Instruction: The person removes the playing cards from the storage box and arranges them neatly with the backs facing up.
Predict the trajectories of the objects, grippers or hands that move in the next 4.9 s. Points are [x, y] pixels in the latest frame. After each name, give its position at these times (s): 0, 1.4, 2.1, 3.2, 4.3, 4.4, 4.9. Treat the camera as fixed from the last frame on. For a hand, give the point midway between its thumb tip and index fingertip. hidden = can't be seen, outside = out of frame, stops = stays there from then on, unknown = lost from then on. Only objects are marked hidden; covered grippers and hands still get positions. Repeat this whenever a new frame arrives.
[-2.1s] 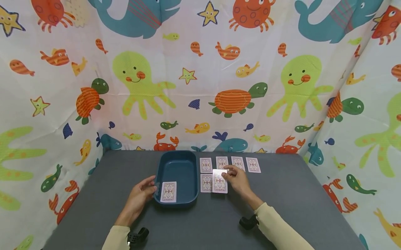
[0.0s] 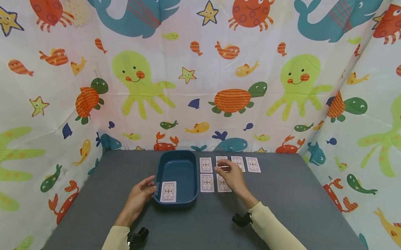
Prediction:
pink-backed playing card: [169, 191] [169, 191] [169, 191] [169, 191] [168, 186] [168, 185] [169, 177]
right hand: [217, 165] [187, 170] [174, 172] [172, 182] [173, 177] [173, 175] [175, 168]

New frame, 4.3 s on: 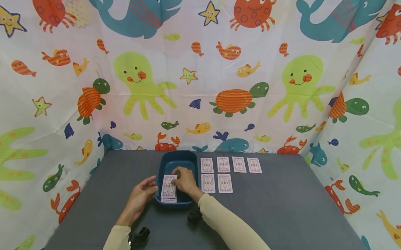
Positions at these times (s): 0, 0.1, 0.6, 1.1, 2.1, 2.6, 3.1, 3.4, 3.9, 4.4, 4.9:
pink-backed playing card: [169, 186] [169, 185] [170, 178] [171, 174] [188, 179] [201, 181] [216, 182] [224, 183] [237, 183] [242, 183] [242, 183]
right hand: [174, 177] [174, 175] [176, 168] [178, 164] [195, 168] [207, 170] [221, 171] [229, 172] [241, 173] [245, 173] [247, 175]

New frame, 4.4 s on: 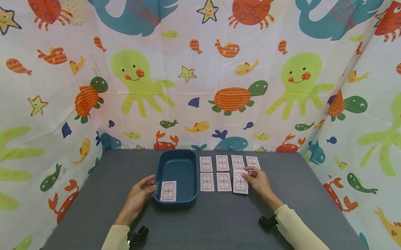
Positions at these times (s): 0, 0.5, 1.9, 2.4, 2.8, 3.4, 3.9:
right hand: [244, 172] [246, 174] [247, 167] [237, 166] [221, 167] [198, 170] [177, 173]

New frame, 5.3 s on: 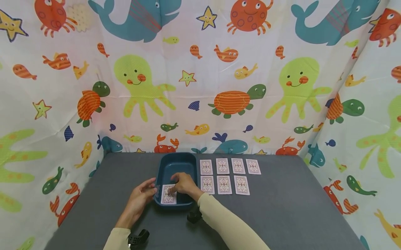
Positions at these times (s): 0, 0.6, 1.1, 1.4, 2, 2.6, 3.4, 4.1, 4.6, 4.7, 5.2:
pink-backed playing card: [169, 194] [169, 194] [168, 189] [168, 185] [169, 176] [181, 179] [211, 182] [234, 183] [245, 182] [247, 183] [256, 180]
right hand: [173, 185] [173, 189] [173, 181] [174, 176] [176, 167] [187, 168] [216, 171] [239, 172] [250, 172] [252, 172] [260, 171]

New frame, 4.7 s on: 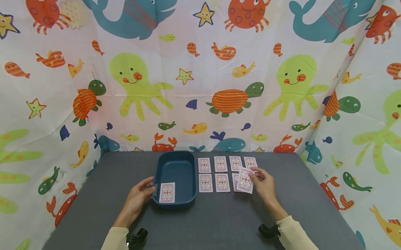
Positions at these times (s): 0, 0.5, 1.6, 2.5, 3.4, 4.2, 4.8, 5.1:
pink-backed playing card: [246, 181] [254, 178] [256, 181] stops
right hand: [250, 170] [258, 169] [259, 173] [259, 173] [259, 166] [240, 167] [220, 169] [212, 173]

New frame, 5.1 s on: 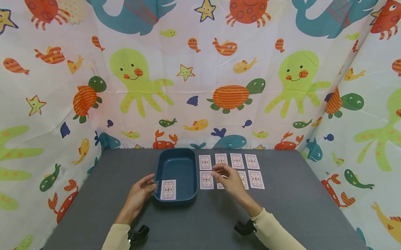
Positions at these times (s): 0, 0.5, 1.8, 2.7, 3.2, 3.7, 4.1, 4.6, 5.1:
right hand: [213, 170] [201, 171] [180, 167] [171, 170] [171, 172] [170, 176] [171, 179] [173, 184] [172, 185]

